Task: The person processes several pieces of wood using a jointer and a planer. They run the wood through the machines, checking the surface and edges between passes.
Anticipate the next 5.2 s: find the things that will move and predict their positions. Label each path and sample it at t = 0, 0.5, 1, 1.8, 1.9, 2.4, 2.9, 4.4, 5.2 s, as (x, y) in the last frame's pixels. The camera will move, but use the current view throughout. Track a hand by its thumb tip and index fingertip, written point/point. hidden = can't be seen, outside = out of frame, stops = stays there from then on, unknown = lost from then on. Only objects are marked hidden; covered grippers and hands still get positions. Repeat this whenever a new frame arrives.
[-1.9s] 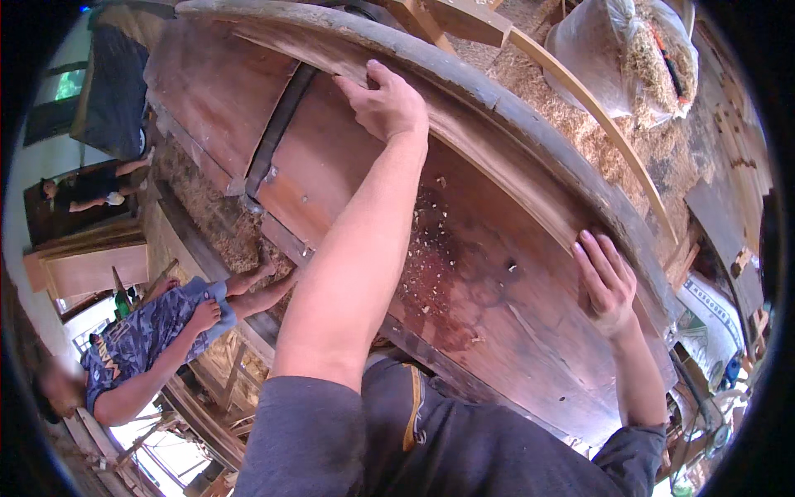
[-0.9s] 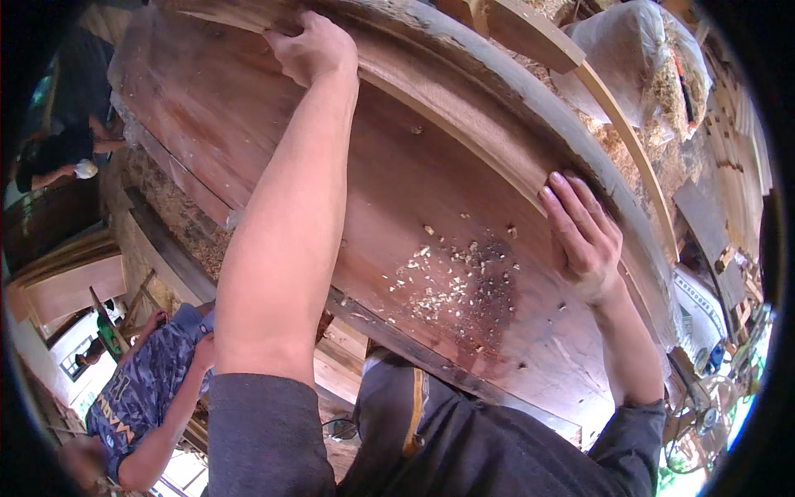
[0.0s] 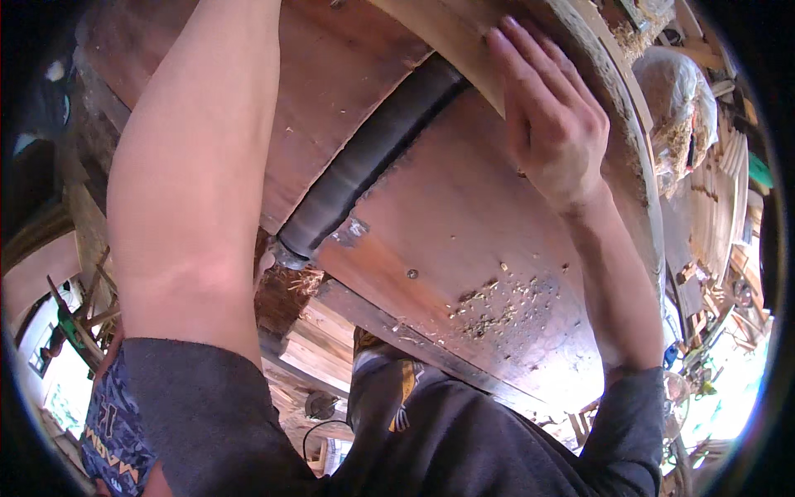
tapered planed wood piece: (416, 15) (464, 31) outside outside (135, 133) outside outside outside (397, 460)
left hand: outside outside outside (248, 103)/(228, 57) (182, 283)/(172, 222) outside outside (448, 458)/(419, 467) (403, 453)/(404, 443)
right hand: (520, 77)/(493, 34) (503, 31)/outside (485, 58)/(499, 10) (546, 279)/(585, 265) (536, 273)/(577, 256) (433, 434)/(441, 395) outside outside (407, 481)/(406, 471)

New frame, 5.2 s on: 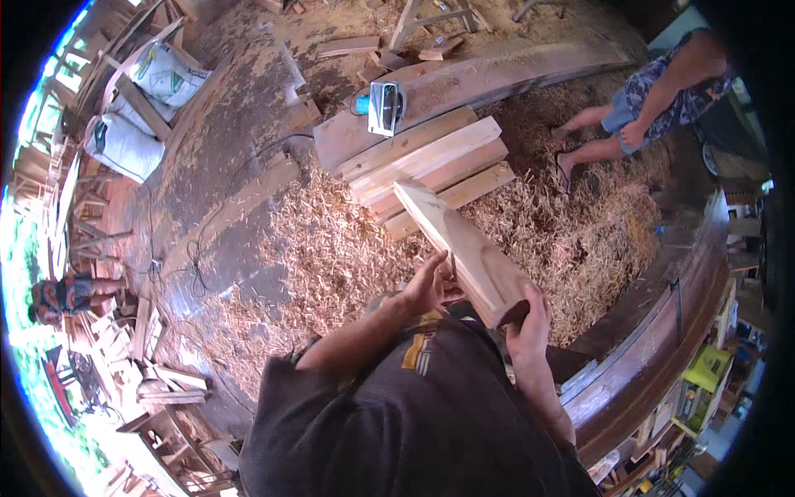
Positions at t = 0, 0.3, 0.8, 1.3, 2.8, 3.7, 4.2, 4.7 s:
tapered planed wood piece: (457, 246) (453, 235) (454, 234) (421, 242) (134, 103) (187, 15) outside outside
left hand: (445, 253)/(466, 258) (417, 221)/(451, 223) (429, 233)/(453, 226) (399, 237)/(432, 234) (169, 144)/(186, 146) (203, 38)/(214, 39) (213, 30)/(218, 33) (205, 48)/(206, 53)
right hand: (530, 288)/(526, 282) (488, 259)/(491, 237) (502, 250)/(504, 232) (450, 300)/(467, 245) (154, 145)/(150, 126) (193, 31)/(206, 40) outside outside

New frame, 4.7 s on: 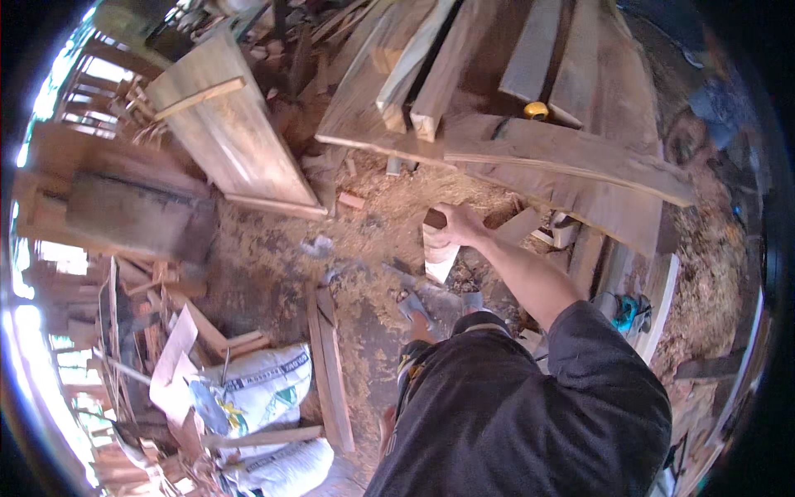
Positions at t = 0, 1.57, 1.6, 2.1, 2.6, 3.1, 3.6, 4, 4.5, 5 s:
tapered planed wood piece: (439, 251) (575, 356) (578, 345) (591, 334) (637, 230) (641, 146) (643, 120) stops
thick curved rough-sawn plank: (565, 152) (565, 152) (565, 152) (577, 141) (538, 131) (513, 125) (514, 31) (537, 57) (624, 251) (616, 354)
left hand: (399, 405)/(397, 402) (624, 284)/(650, 279) (637, 268)/(660, 255) (598, 171)/(616, 120) (560, 176)/(542, 122) (523, 176)/(507, 130) (531, 91)/(528, 87) (549, 68)/(579, 72) (665, 289)/(667, 277) (640, 389)/(640, 355)
right hand: (432, 237)/(436, 213) (510, 463)/(506, 455) (508, 462)/(505, 453) (521, 460)/(516, 450) (598, 327)/(594, 328) (609, 234)/(632, 238) (569, 268)/(590, 259) (532, 309)/(583, 283) (525, 445)/(567, 407) (500, 461)/(501, 446)

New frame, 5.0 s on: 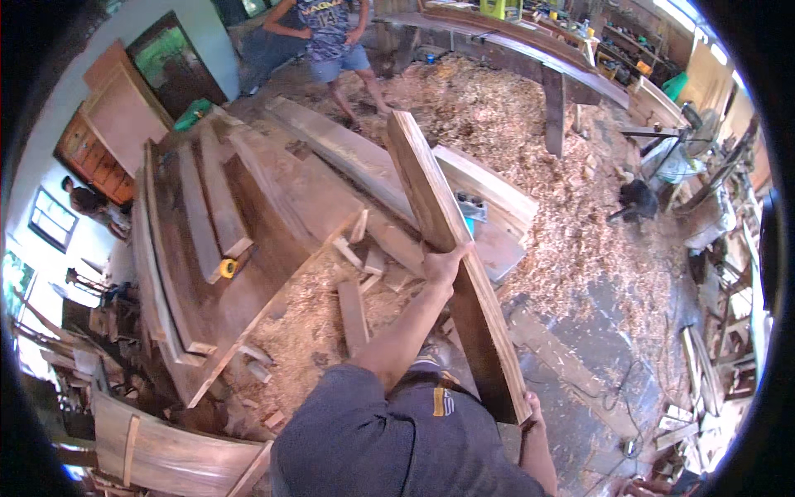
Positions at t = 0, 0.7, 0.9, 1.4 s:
thick curved rough-sawn plank: (457, 255) (519, 252) (534, 236) (614, 186)
left hand: (465, 245)/(440, 238) (510, 240)/(518, 251) (506, 222)/(530, 230) (566, 172)/(569, 178)
right hand: (524, 397)/(515, 390) (568, 388)/(560, 374) (579, 378)/(596, 349) (652, 290)/(659, 258)

